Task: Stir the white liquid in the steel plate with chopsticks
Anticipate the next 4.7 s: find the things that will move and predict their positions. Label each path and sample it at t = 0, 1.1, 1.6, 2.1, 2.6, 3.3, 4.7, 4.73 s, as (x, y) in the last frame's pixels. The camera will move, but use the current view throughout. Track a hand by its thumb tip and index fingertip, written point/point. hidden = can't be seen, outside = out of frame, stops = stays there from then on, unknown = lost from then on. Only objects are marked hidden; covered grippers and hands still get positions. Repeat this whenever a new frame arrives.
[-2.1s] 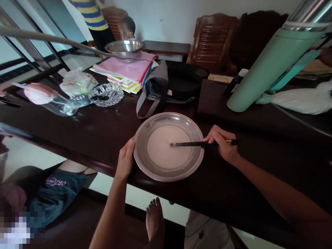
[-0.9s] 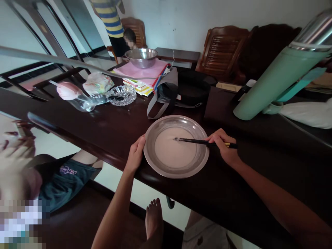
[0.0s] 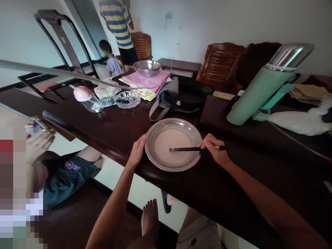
pair of black chopsticks with gold bands: (198, 149) (199, 151) (199, 147) (206, 144) (195, 148) (194, 148) (202, 125) (203, 125)
left hand: (147, 135)/(152, 134) (161, 206)/(167, 202) unknown
right hand: (204, 139)/(203, 148) (206, 141)/(204, 151) (205, 141)/(204, 149) (212, 135)/(210, 146) (202, 141)/(201, 148) (200, 139)/(199, 149) (201, 111)/(198, 126) (199, 113)/(197, 126)

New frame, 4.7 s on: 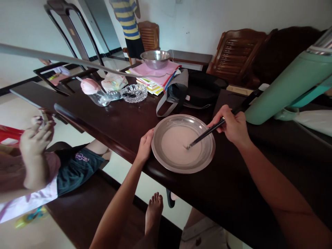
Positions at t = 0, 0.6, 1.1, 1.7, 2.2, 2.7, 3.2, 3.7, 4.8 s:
pair of black chopsticks with gold bands: (219, 124) (205, 125) (217, 127) (221, 122) (203, 134) (211, 124) (218, 128) (205, 129) (211, 126)
right hand: (215, 108)/(210, 124) (212, 112)/(209, 124) (214, 111)/(211, 125) (218, 108)/(213, 123) (209, 115)/(205, 128) (209, 114)/(207, 126) (214, 113)/(210, 128) (207, 120)/(205, 129) (210, 116)/(207, 127)

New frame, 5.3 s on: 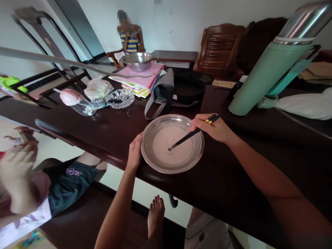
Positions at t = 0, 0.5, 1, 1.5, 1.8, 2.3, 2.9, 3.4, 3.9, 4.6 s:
pair of black chopsticks with gold bands: (194, 133) (196, 126) (190, 136) (199, 125) (196, 125) (194, 133) (198, 129) (192, 127) (196, 132) (193, 133)

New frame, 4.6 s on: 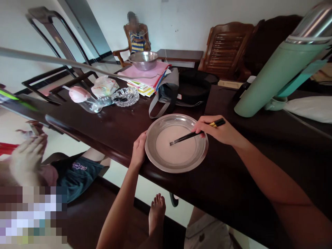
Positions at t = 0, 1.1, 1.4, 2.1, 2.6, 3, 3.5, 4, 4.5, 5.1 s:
pair of black chopsticks with gold bands: (198, 133) (199, 126) (197, 127) (201, 128) (195, 131) (196, 129) (202, 130) (193, 132) (202, 127) (191, 136)

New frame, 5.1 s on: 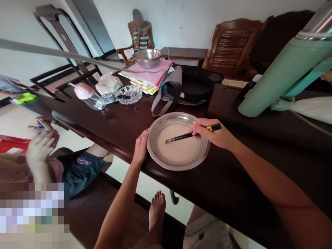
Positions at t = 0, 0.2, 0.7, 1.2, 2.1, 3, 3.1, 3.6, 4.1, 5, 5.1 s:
pair of black chopsticks with gold bands: (193, 134) (205, 128) (199, 132) (197, 128) (203, 133) (194, 132) (203, 128) (201, 134) (200, 128) (198, 136) (194, 132)
left hand: (147, 130)/(154, 128) (147, 130)/(154, 128) (146, 131)/(153, 128) (146, 131)/(154, 128) (146, 131)/(154, 128) (145, 130)/(155, 129) (146, 131)/(154, 129) (147, 132)/(144, 137) (148, 131)/(145, 143) (147, 131)/(149, 140) (147, 131)/(151, 138)
right hand: (193, 126)/(195, 135) (199, 117)/(201, 130) (196, 121)/(199, 134) (195, 120)/(197, 131) (198, 119)/(201, 133) (193, 127)/(197, 136) (198, 120)/(201, 132) (196, 124)/(200, 135) (197, 120)/(200, 131) (195, 125)/(198, 136) (194, 126)/(196, 135)

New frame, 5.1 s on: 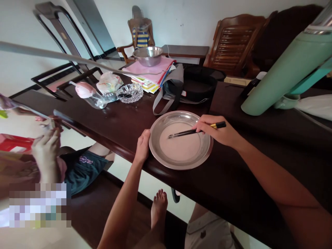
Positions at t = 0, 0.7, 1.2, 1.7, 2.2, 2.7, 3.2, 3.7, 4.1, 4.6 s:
pair of black chopsticks with gold bands: (197, 131) (197, 131) (208, 129) (197, 133) (208, 125) (198, 134) (203, 127) (203, 135) (199, 136) (205, 125)
right hand: (197, 124)/(200, 134) (198, 124)/(199, 134) (201, 116)/(203, 130) (196, 125)/(199, 135) (203, 115)/(205, 128) (197, 124)/(200, 135) (200, 120)/(202, 131) (199, 122)/(201, 135) (198, 125)/(201, 136) (202, 117)/(203, 129)

